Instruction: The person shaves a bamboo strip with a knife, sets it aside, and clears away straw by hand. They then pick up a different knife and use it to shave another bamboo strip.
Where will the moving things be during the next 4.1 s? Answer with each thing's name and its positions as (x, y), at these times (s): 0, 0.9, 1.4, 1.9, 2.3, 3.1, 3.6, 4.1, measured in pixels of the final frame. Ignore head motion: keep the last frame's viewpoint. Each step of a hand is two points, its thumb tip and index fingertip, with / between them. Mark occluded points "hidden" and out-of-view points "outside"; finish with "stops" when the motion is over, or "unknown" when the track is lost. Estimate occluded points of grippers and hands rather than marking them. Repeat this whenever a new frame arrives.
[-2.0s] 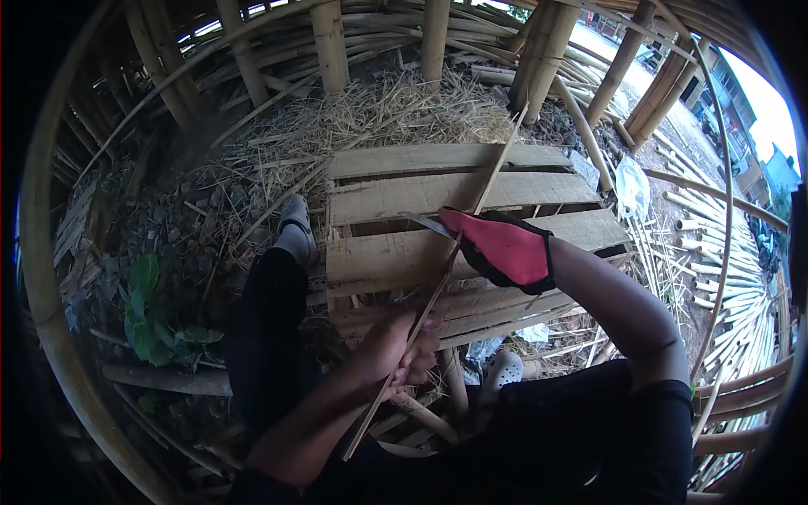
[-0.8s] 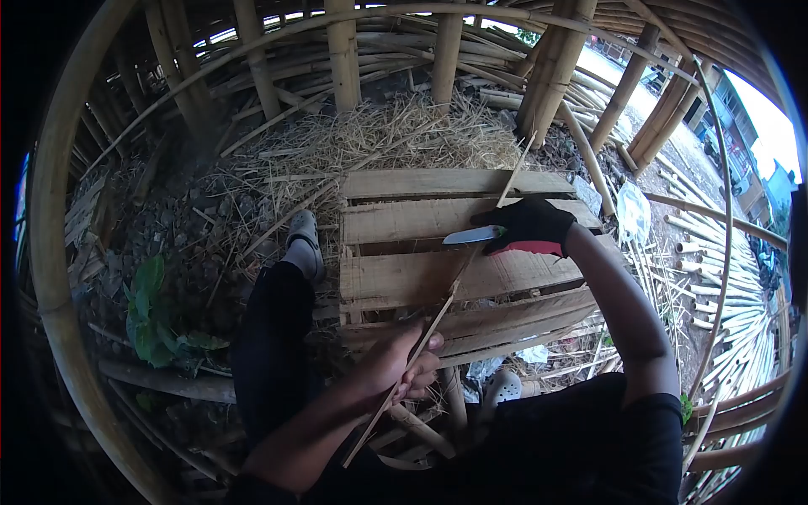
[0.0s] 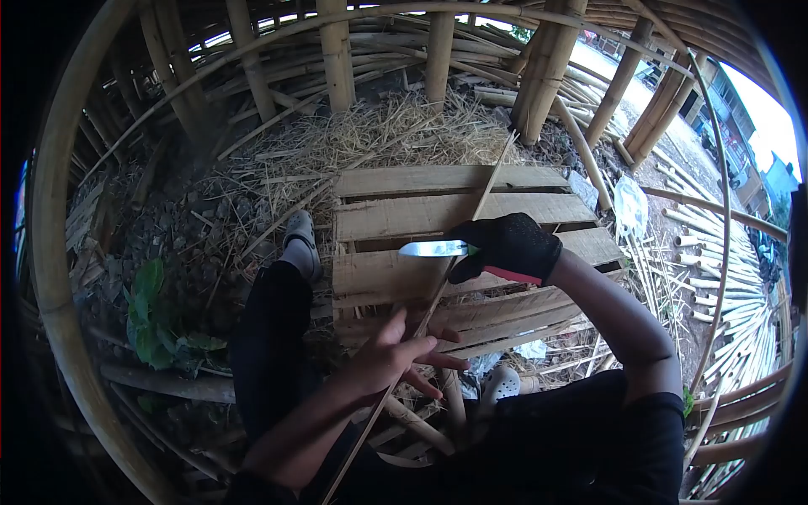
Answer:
flat bamboo strip: (436, 300) (429, 305) (432, 311) (446, 301) (447, 301) (425, 303) (403, 310) (406, 310)
small knife with green handle: (447, 249) (429, 282) (419, 301) (443, 254) (443, 258) (423, 270) (398, 300) (399, 309)
left hand: (434, 339)/(437, 299) (417, 352)/(432, 320) (425, 353)/(446, 319) (360, 279)/(357, 268) (344, 274)/(313, 217) (402, 308)/(436, 316) (385, 306)/(412, 322) (384, 308)/(411, 332)
right hand: (459, 274)/(457, 246) (460, 302)/(471, 285) (456, 291)/(431, 275) (475, 246)/(466, 238) (474, 249)/(468, 243) (451, 265)/(446, 256) (427, 310)/(423, 300) (426, 305)/(442, 291)

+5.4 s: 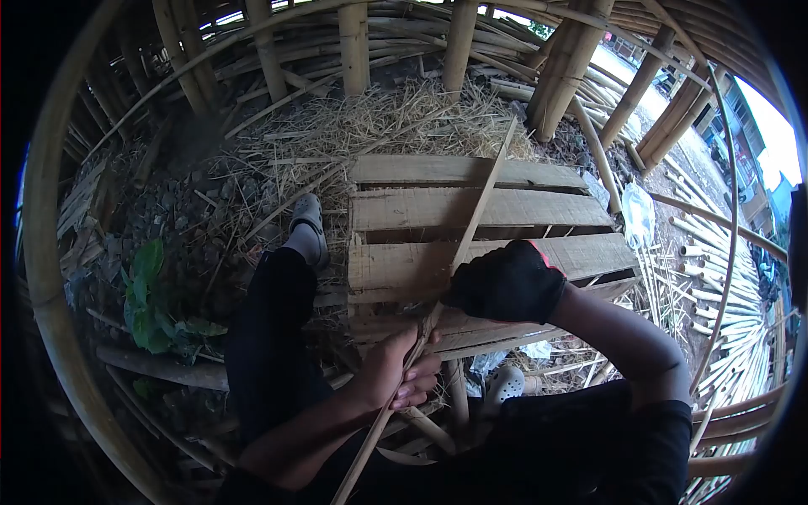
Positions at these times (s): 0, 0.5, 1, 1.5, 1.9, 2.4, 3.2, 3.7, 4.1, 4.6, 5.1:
small knife with green handle: (427, 307) (455, 247) (440, 280) (447, 278) (440, 296) (473, 233) (451, 289) (478, 226) (499, 198) (448, 276) (466, 230)
left hand: (416, 316)/(437, 343) (414, 317)/(438, 342) (414, 321)/(434, 346) (419, 319)/(436, 353) (435, 325)/(432, 359) (433, 326)/(422, 352) (432, 323)/(424, 354) (433, 318)/(427, 352) (433, 321)/(429, 354) (432, 313)/(434, 350) (431, 312)/(426, 346)
right hand: (460, 286)/(461, 273) (481, 251)/(475, 247) (474, 281)/(463, 271) (472, 278)/(462, 270) (472, 284)/(467, 273) (495, 252)/(489, 243) (475, 280)/(476, 269) (503, 229)/(502, 224) (511, 204)/(510, 200) (476, 271)/(477, 260) (490, 238)/(487, 231)

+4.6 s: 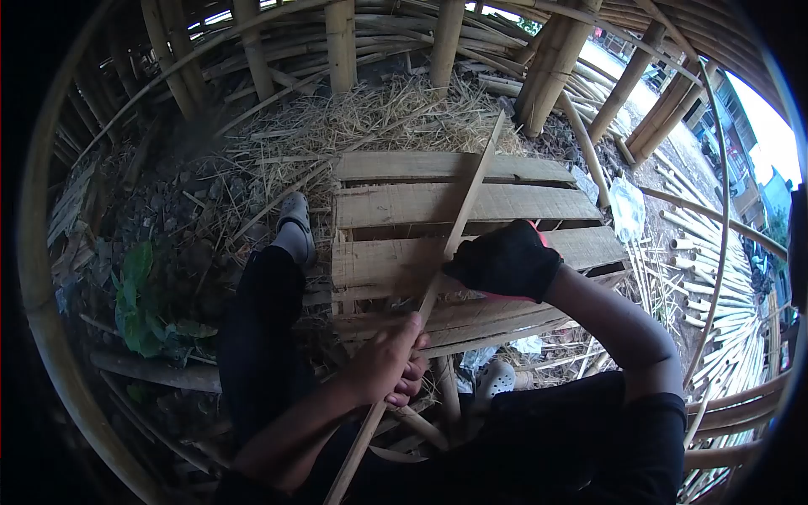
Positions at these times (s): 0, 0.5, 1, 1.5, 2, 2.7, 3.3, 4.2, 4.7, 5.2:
flat bamboo strip: (429, 300) (426, 302) (429, 300) (427, 301) (434, 292) (431, 301) (444, 283) (436, 304) stops
small knife with green handle: (433, 271) (451, 226) (439, 271) (430, 289) (412, 310) (432, 284) (413, 309) (419, 307) (440, 277) (464, 226)
left hand: (417, 310)/(420, 347) (416, 309)/(411, 343) (414, 308)/(409, 346) (413, 310)/(410, 345) (418, 312)/(412, 345) (421, 311)/(416, 342) (426, 318)/(422, 343) (429, 331)/(414, 348) (414, 320)/(412, 349) (420, 321)/(416, 349)
right hand: (461, 267)/(462, 255) (476, 233)/(472, 226) (464, 275)/(463, 267) (452, 296)/(465, 279) (451, 308)/(450, 294) (457, 295)/(463, 284) (449, 308)/(438, 299) (460, 299)/(456, 289) (463, 282)/(465, 272) (491, 234)/(492, 228)

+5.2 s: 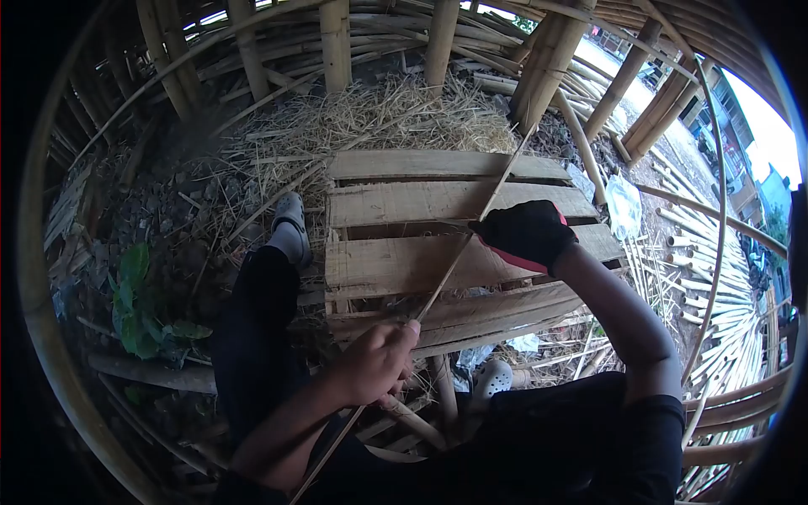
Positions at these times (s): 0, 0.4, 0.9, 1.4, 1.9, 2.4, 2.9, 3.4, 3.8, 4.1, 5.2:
small knife with green handle: (458, 225) (473, 219) (499, 196) (457, 248) (458, 243) (460, 240) (451, 235) (438, 257) (453, 227) (466, 210) (430, 294)
left hand: (414, 321)/(410, 348) (409, 321)/(406, 349) (412, 321)/(408, 355) (413, 315)/(413, 347) (417, 310)/(415, 341) (419, 306)/(416, 339) (415, 306)/(413, 337) (414, 311)/(412, 341) (406, 304)/(410, 334) (408, 304)/(411, 333) (395, 295)/(390, 296)
right hand: (485, 232)/(486, 226) (489, 228)/(486, 221) (513, 207)/(518, 207) (481, 239)/(487, 237) (480, 244)/(489, 235) (482, 239)/(491, 233) (475, 241)/(480, 235) (460, 245)/(477, 247) (477, 224)/(473, 248) (491, 200)/(485, 233) (435, 262)/(444, 298)

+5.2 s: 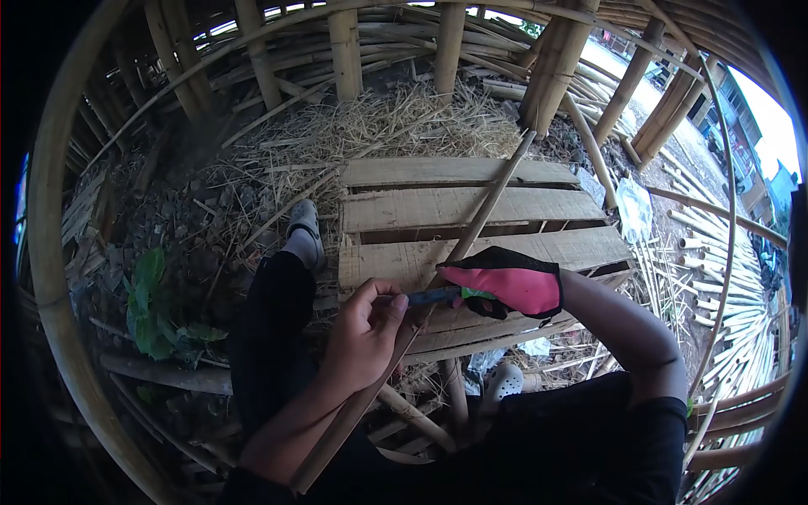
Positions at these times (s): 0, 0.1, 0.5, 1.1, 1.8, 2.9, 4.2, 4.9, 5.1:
flat bamboo strip: (429, 303) (432, 292) (429, 293) (413, 311) (402, 312) (428, 308) (440, 301) (453, 292) (452, 294)
small knife with green handle: (438, 295) (441, 304) (436, 306) (448, 243) (438, 268) (420, 295) (431, 285) (452, 253) (486, 206)
left hand: (405, 297)/(401, 298) (409, 301)/(403, 307) (410, 302)/(402, 312) (413, 313)/(398, 288) (405, 312)/(428, 335) (415, 310)/(432, 334) (419, 316)/(435, 339) (423, 318)/(440, 340) (426, 319)/(440, 341)
right hand: (443, 264)/(453, 300) (445, 285)/(467, 318) (432, 281)/(442, 307) (463, 244)/(473, 253) (460, 270)/(469, 270) (456, 300)/(465, 279) (468, 279)/(474, 267) (486, 241)/(499, 238) (505, 221)/(511, 215)

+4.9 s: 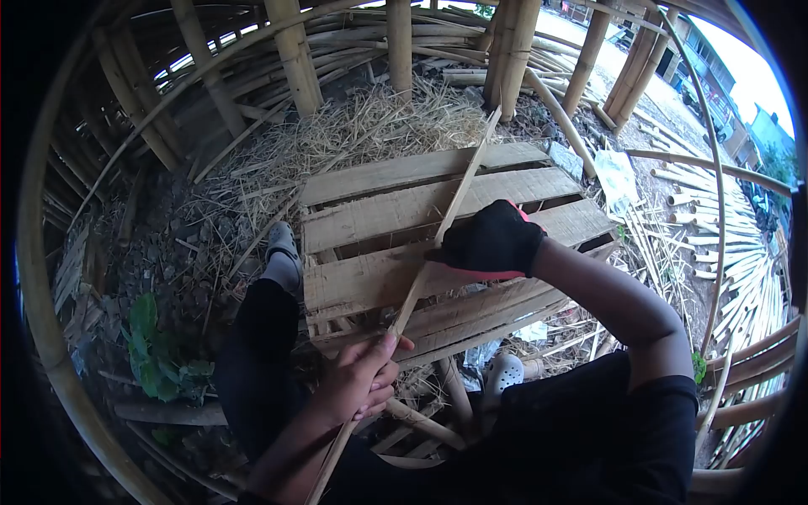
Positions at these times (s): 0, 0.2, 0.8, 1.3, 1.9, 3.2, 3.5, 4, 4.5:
flat bamboo strip: (412, 300) (412, 303) (419, 303) (419, 306) (405, 309) (620, 297) (580, 314) (597, 315) (597, 315)
small knife with green handle: (417, 256) (448, 201) (470, 178) (494, 168) (536, 211) (634, 286) hidden hidden hidden
slatted wooden crate: (451, 255) (451, 255) (451, 255) (451, 255) (451, 255) (451, 255) (461, 264) (448, 230) (427, 171)
left hand: (387, 330)/(411, 349) (390, 331)/(411, 350) (399, 333)/(418, 352) (402, 343)/(416, 353) (394, 365)/(388, 307) (493, 318)/(495, 262) (441, 351)/(459, 313) (434, 289)/(454, 209) (423, 196)/(414, 163)
right hand: (448, 239)/(465, 233) (469, 213)/(476, 206) (487, 180)/(493, 191) (505, 163)/(524, 176) (543, 224)/(557, 214) (653, 262)/(639, 264) (613, 295)/(601, 300) (551, 292)/(571, 266) (549, 201)/(558, 196)

